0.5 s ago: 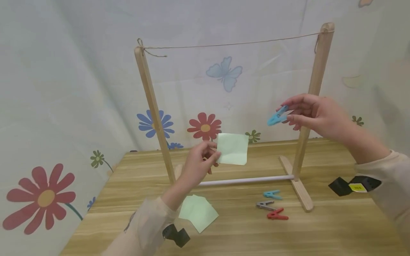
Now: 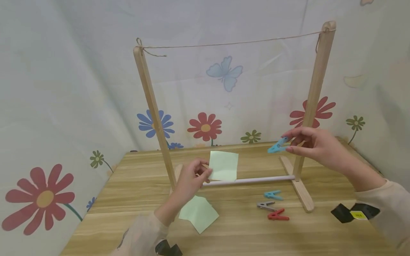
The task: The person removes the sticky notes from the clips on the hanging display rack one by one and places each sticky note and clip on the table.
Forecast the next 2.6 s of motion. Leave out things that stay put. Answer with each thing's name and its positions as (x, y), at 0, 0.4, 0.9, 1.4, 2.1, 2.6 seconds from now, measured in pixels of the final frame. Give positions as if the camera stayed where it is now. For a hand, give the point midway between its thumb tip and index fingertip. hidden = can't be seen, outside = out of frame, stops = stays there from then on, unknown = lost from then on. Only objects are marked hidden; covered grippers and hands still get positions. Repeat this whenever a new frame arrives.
light green sticky note: (224, 166) (216, 176) (211, 190) (208, 199) (207, 201) (205, 202)
blue plastic clothespin: (278, 146) (280, 164) (282, 184) (283, 196) (284, 202) (284, 203)
left hand: (208, 167) (201, 176) (198, 189) (195, 196) (193, 200) (191, 200)
right hand: (279, 144) (281, 161) (282, 180) (283, 192) (285, 198) (285, 201)

